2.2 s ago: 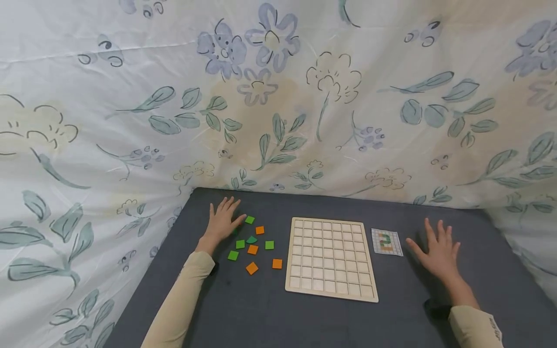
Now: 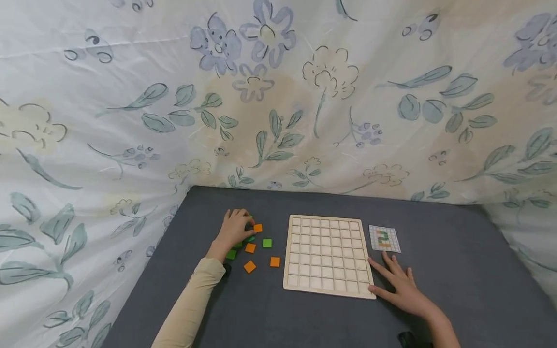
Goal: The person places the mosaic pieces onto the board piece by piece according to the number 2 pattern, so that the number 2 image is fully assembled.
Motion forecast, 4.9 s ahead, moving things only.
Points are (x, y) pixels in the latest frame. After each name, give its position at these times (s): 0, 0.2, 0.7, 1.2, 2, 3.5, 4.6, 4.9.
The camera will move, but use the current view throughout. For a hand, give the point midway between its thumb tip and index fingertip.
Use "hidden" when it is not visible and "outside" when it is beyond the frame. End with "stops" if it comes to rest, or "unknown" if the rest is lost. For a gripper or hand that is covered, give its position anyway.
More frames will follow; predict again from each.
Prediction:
orange square tile: (258, 228) (259, 228) (268, 225) (280, 223) (297, 225) (315, 231) stops
left hand: (257, 231) (258, 230) (266, 227) (278, 226) (296, 226) (316, 232) (296, 226) (285, 225)

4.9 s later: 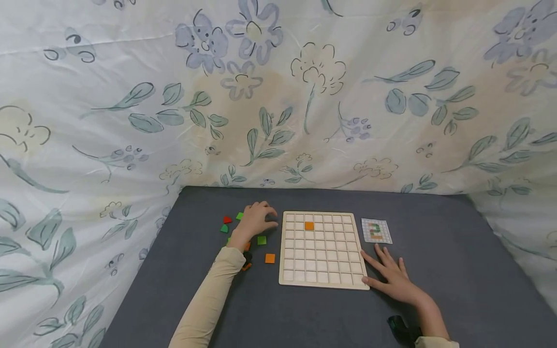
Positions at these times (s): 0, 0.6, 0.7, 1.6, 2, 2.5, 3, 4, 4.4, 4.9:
light green square tile: (239, 216) (239, 216) (239, 216) (239, 216) (239, 216) (242, 217) (244, 216) (256, 216) (263, 215) (273, 216)
left hand: (279, 222) (261, 223) (259, 223) (242, 219) (239, 218) (240, 219) (242, 218) (255, 218) (262, 218) (272, 218)

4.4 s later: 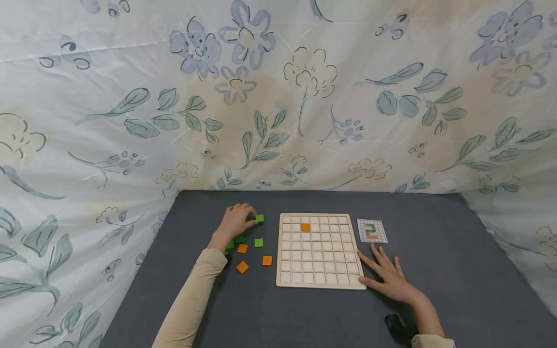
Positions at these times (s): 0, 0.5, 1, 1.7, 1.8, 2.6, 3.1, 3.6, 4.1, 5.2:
light green square tile: (259, 217) (270, 218) (280, 218) (296, 219) (298, 220) (310, 225) (314, 227) stops
left hand: (258, 220) (268, 220) (279, 220) (295, 222) (297, 222) (310, 227) (314, 229) (315, 229) (312, 227) (288, 224)

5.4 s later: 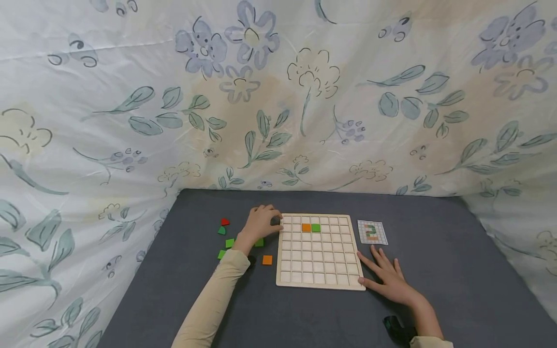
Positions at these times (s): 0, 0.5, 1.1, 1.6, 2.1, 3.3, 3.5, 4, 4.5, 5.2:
dark green cut-corner tile: (222, 231) (222, 231) (222, 231) (222, 231) (222, 231) (223, 231) (225, 231) (234, 229) (243, 227) (258, 225)
left hand: (284, 224) (271, 226) (254, 230) (241, 231) (230, 233) (221, 234) (223, 234) (232, 231) (242, 229) (258, 227)

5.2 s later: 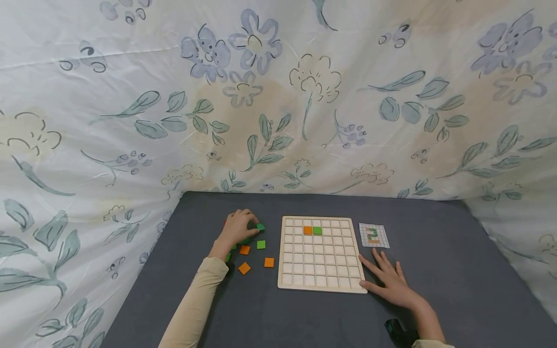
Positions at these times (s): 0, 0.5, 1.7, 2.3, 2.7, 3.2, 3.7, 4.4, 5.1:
dark green cut-corner tile: (260, 227) (271, 226) (295, 226) (306, 227) (314, 228) (319, 229) (326, 231) stops
left hand: (260, 229) (271, 228) (295, 228) (308, 230) (314, 231) (321, 231) (328, 233) (326, 233) (320, 232)

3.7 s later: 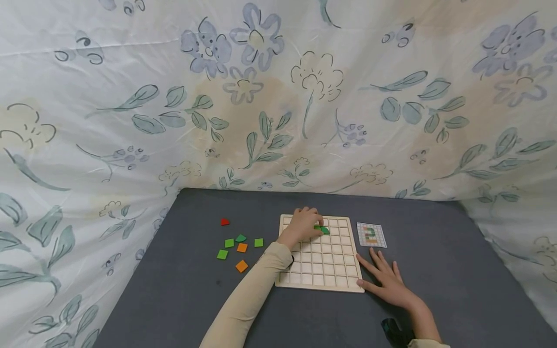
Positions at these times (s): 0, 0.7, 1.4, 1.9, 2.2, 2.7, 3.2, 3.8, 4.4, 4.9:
left hand: (326, 232) (325, 232) (318, 231) (307, 231) (299, 231) (283, 234) (270, 240) (261, 244) stops

